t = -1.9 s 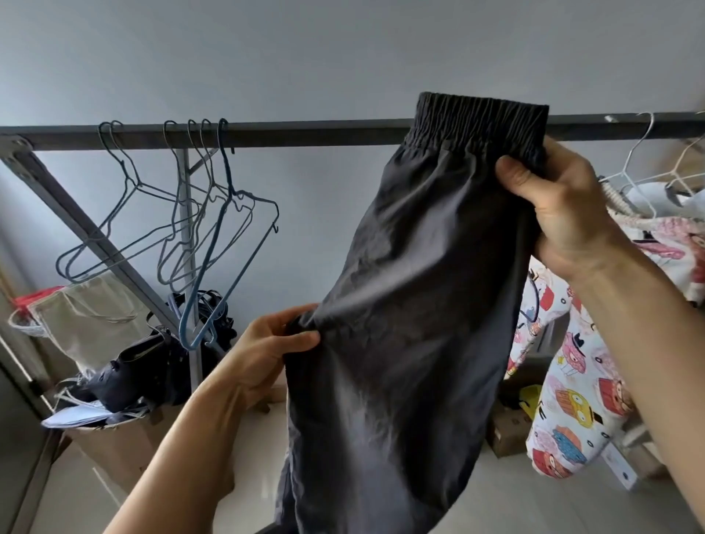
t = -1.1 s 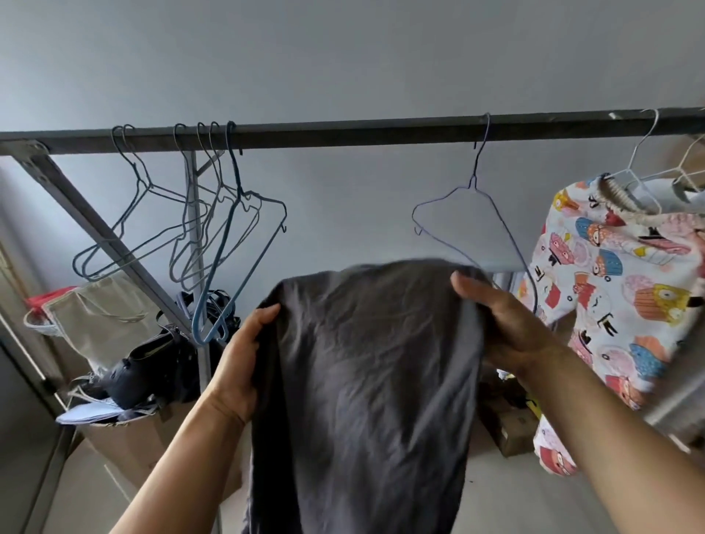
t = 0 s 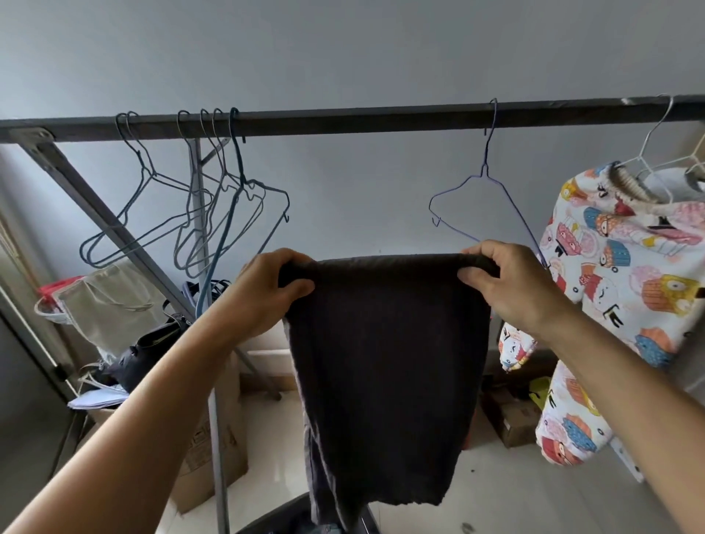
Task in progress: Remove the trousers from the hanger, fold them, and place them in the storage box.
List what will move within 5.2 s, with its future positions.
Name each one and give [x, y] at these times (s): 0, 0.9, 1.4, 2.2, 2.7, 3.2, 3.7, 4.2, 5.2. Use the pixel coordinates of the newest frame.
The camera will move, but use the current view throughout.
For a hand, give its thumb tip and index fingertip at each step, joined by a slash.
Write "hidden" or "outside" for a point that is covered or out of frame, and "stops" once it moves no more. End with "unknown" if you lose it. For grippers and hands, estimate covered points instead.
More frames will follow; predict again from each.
dark gray trousers: [388, 374] [423, 358] [392, 369] [389, 356] [399, 388] [388, 391] [415, 396] [424, 385] [343, 406]
left hand: [309, 281]/[316, 263] [349, 335]/[353, 323] [329, 287]/[333, 296] [327, 303]/[301, 255] [330, 299]/[336, 287] [320, 329]/[331, 285] [321, 301]/[333, 305] [347, 341]/[346, 361] [295, 374]/[305, 380]
right hand: [457, 266]/[449, 259] [485, 211]/[467, 223] [478, 249]/[455, 289] [455, 275]/[450, 264] [461, 279]/[468, 264] [441, 331]/[423, 300] [463, 280]/[452, 293] [461, 277]/[458, 297] [361, 399]/[363, 384]

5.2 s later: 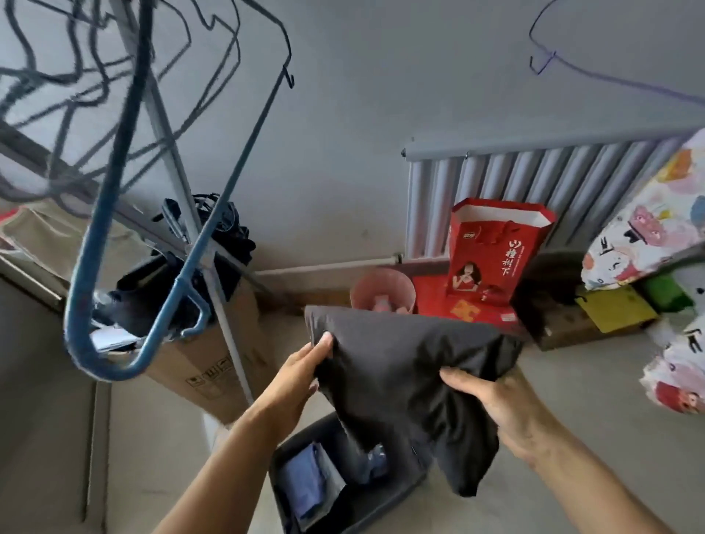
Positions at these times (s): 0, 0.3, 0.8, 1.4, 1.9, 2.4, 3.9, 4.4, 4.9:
dark gray trousers: [410, 380] [396, 389] [377, 433] [364, 458] [363, 452] [367, 447] hidden hidden hidden
cupcake print trousers: [666, 237] [666, 237] [666, 237] [666, 237] [666, 237] [666, 237] [666, 237] [666, 237] outside
left hand: [332, 335]/[346, 338] [327, 338]/[340, 349] [339, 390]/[343, 403] [339, 415]/[338, 421] [360, 429]/[351, 413] [375, 463]/[362, 425] [541, 388]/[553, 392] outside unknown
right hand: [439, 374]/[438, 349] [424, 365]/[422, 359] [400, 412]/[393, 415] [382, 467]/[377, 472] [377, 474]/[375, 478] [379, 474]/[378, 477] [582, 390]/[560, 384] outside outside

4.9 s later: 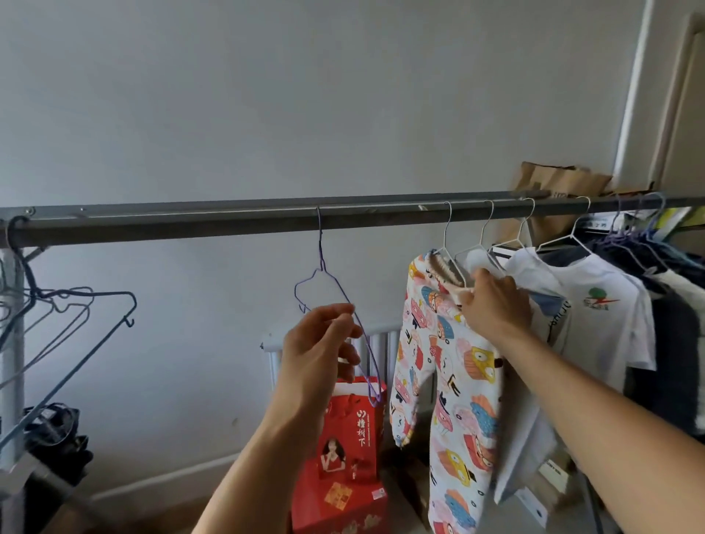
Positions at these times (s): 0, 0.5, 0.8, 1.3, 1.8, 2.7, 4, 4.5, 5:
cupcake print trousers: [454, 358] [470, 359] [497, 399] [466, 440] [436, 432] [376, 463] outside outside outside
white wire hanger: [445, 255] [454, 228] [456, 273] [457, 303] [449, 302] [466, 270] [387, 289] stops
left hand: [346, 319]/[357, 311] [456, 293]/[465, 283] [449, 280]/[416, 253] [430, 315]/[425, 336] [404, 315]/[411, 333] [356, 340]/[358, 360] [203, 512]/[223, 502] [114, 494]/[121, 488] [112, 507]/[120, 494]
right hand: [468, 287]/[478, 284] [492, 251]/[492, 263] [517, 297]/[521, 305] [554, 334]/[579, 349] [544, 349]/[548, 360] [559, 262]/[559, 285] [381, 513]/[376, 528] outside/[265, 477] [274, 447]/[273, 425]

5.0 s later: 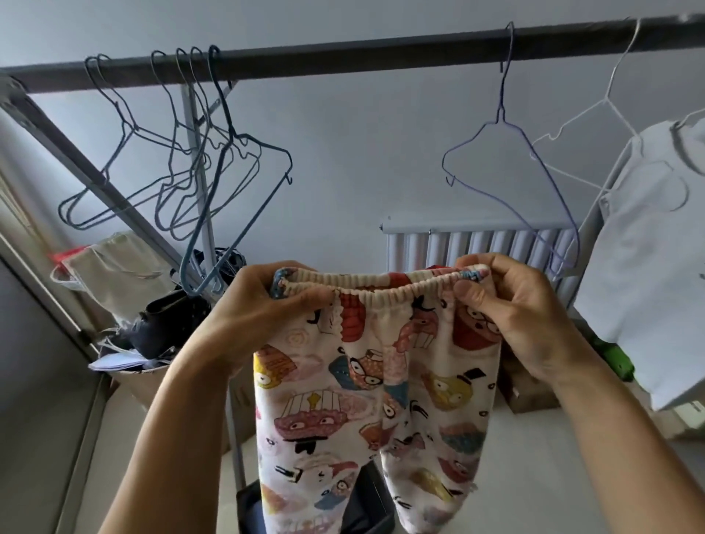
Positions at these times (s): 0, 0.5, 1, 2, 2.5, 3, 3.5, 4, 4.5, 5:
cupcake print trousers: [374, 391] [404, 360] [398, 368] [403, 350] [381, 322] [395, 348] [376, 349] [387, 348] [387, 340] [380, 325]
left hand: [332, 297]/[328, 293] [376, 323]/[361, 269] [368, 262]/[364, 272] [371, 271]/[383, 276] [353, 204]/[366, 220] [324, 280]/[366, 267] [335, 259]/[352, 265] [348, 258]/[321, 236] [336, 275]/[333, 214] [341, 264]/[333, 259]
right hand: [457, 286]/[451, 268] [419, 249]/[412, 244] [414, 272]/[417, 247] [423, 225]/[408, 199] [414, 334]/[398, 319] [413, 236]/[393, 242] [425, 281]/[390, 268] [419, 239]/[443, 194] [429, 258]/[424, 208] [431, 237]/[435, 224]

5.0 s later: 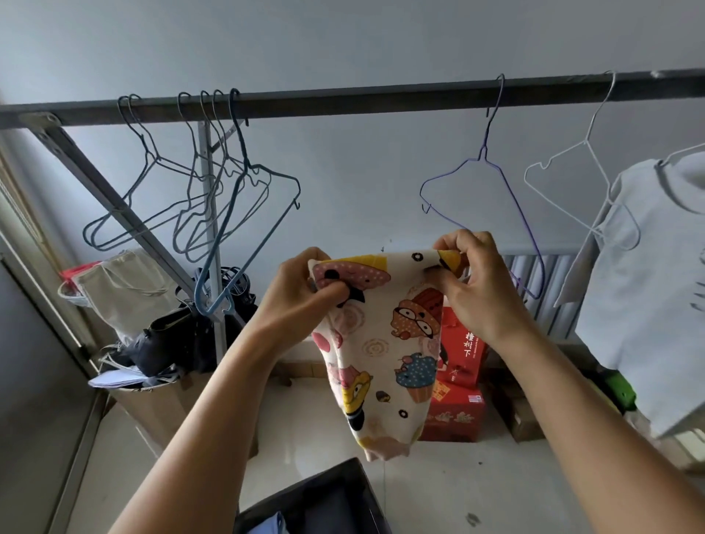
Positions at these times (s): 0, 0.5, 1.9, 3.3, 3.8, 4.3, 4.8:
cupcake print trousers: [380, 347] [353, 394] [383, 382] [356, 367] [317, 377] [315, 396] [286, 486]
left hand: [345, 288]/[336, 283] [368, 265]/[350, 270] [344, 310]/[308, 294] [361, 348]/[322, 271] [303, 355]/[304, 351] [301, 377]/[310, 389] [273, 472]/[267, 495]
right hand: [428, 264]/[433, 253] [332, 359]/[359, 312] [400, 326]/[440, 277] [358, 349]/[358, 322] [311, 331]/[350, 282] [330, 380]/[321, 384] [300, 484]/[310, 478]

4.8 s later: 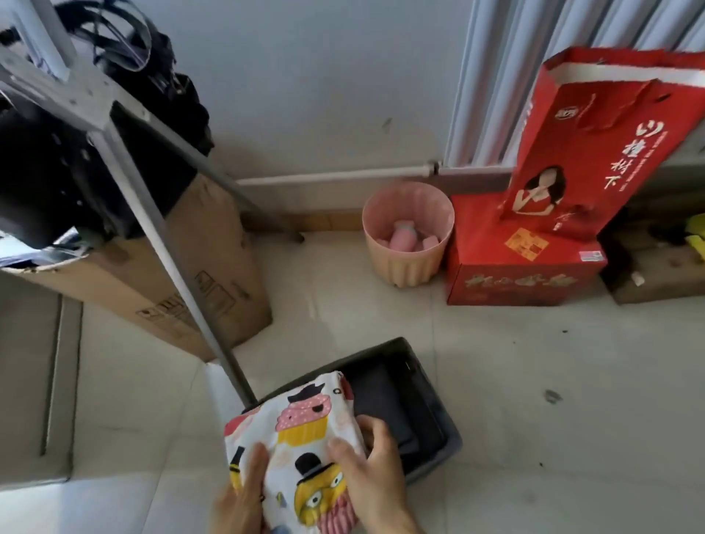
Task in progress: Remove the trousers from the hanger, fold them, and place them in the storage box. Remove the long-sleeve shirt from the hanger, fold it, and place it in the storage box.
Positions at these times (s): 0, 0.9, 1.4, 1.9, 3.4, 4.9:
cupcake print trousers: [297, 454] [346, 402] [343, 398] [343, 398] hidden hidden
left hand: [271, 421]/[269, 441] [335, 432]/[336, 415] [355, 431]/[351, 423] [393, 440]/[400, 430] unknown
right hand: [327, 438]/[347, 424] [373, 400]/[374, 395] [373, 405]/[377, 397] [414, 426]/[405, 421] unknown

